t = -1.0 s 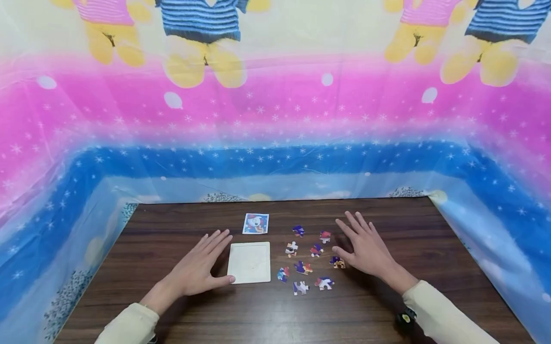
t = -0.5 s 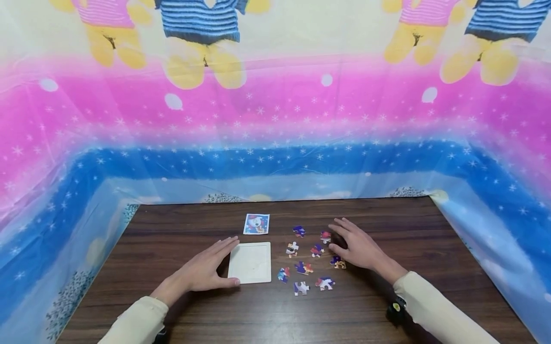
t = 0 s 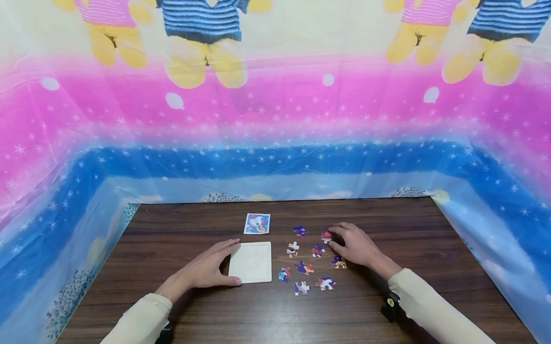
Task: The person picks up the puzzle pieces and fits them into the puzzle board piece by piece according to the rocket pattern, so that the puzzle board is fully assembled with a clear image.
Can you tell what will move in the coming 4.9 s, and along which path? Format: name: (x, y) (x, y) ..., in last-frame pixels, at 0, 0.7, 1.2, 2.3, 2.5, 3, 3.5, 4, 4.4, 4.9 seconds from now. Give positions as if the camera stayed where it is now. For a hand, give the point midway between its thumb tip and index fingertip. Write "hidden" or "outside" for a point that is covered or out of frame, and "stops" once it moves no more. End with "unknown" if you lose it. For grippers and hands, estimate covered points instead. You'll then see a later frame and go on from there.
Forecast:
red and pink puzzle piece: (326, 236) (326, 237) (319, 230) (265, 241) (257, 244) (244, 251) (242, 250) stops
right hand: (322, 233) (320, 234) (314, 227) (262, 239) (256, 241) (244, 248) (241, 247) (238, 246) (250, 240) (279, 232)

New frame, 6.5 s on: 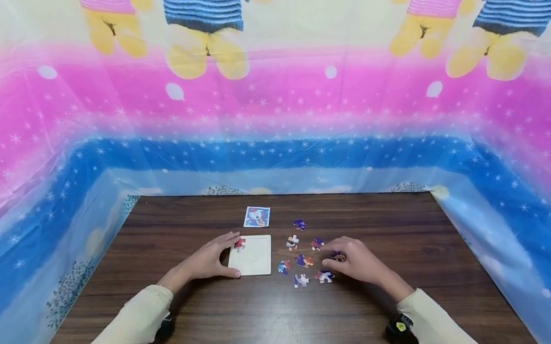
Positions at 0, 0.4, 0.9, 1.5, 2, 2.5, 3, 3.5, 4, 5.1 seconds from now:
white, red and purple puzzle piece: (325, 276) (325, 276) (325, 276) (325, 276) (324, 274) (306, 261) (281, 252) (263, 245) (251, 242) (249, 243)
right hand: (314, 251) (318, 265) (320, 268) (320, 269) (320, 269) (303, 257) (279, 249) (261, 242) (251, 238) (248, 240)

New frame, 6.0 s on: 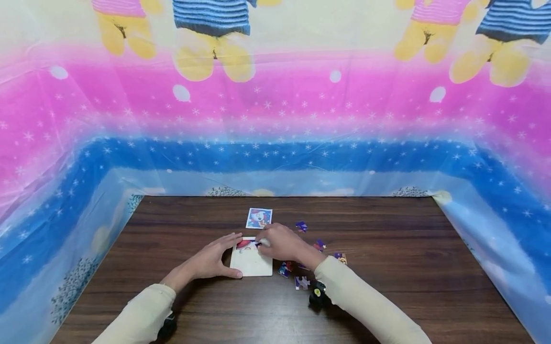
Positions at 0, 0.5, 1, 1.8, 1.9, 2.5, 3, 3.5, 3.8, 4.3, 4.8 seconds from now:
dark purple puzzle piece: (301, 226) (301, 226) (301, 226) (301, 227) (301, 227) (302, 227) (297, 226) (278, 235) (271, 238) (264, 243) (263, 243)
right hand: (253, 241) (272, 232) (294, 220) (296, 223) (296, 223) (296, 224) (292, 223) (275, 231) (267, 235) (261, 239) (259, 239)

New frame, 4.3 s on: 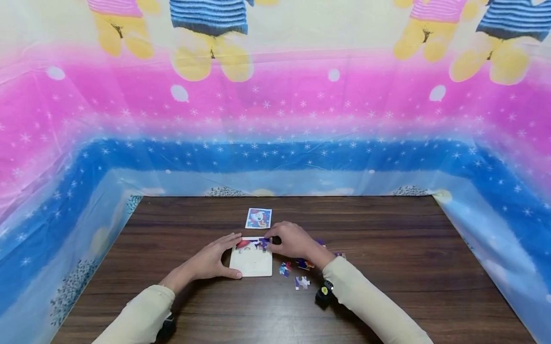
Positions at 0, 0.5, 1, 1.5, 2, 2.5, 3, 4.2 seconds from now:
right hand: (261, 239) (259, 240) (259, 241) (260, 236) (275, 237) (291, 252) (298, 270) (297, 278)

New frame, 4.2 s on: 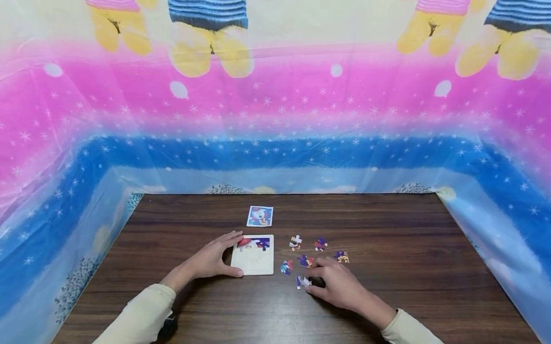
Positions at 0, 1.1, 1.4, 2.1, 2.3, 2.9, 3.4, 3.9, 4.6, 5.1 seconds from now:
white puzzle piece with purple edge: (303, 282) (283, 261) (267, 254) (245, 251) stops
right hand: (298, 277) (278, 256) (263, 251) (242, 248) (240, 248) (240, 249) (240, 250) (249, 247) (287, 246) (304, 244)

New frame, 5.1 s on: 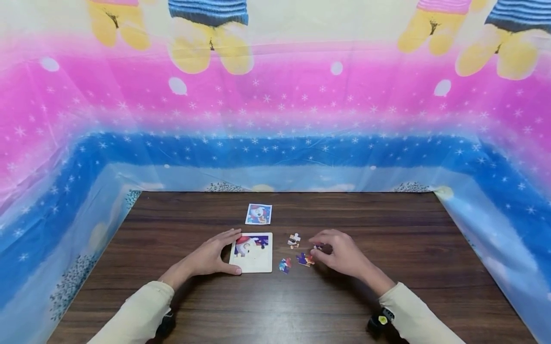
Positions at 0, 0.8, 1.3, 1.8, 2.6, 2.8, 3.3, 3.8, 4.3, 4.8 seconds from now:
white puzzle piece with dark spot: (294, 240) (294, 240) (294, 241) (295, 239) (289, 238) (281, 239) (260, 247) (254, 248) stops
right hand: (303, 243) (296, 238) (289, 238) (290, 235) (286, 236) (278, 237) (258, 244) (251, 245) stops

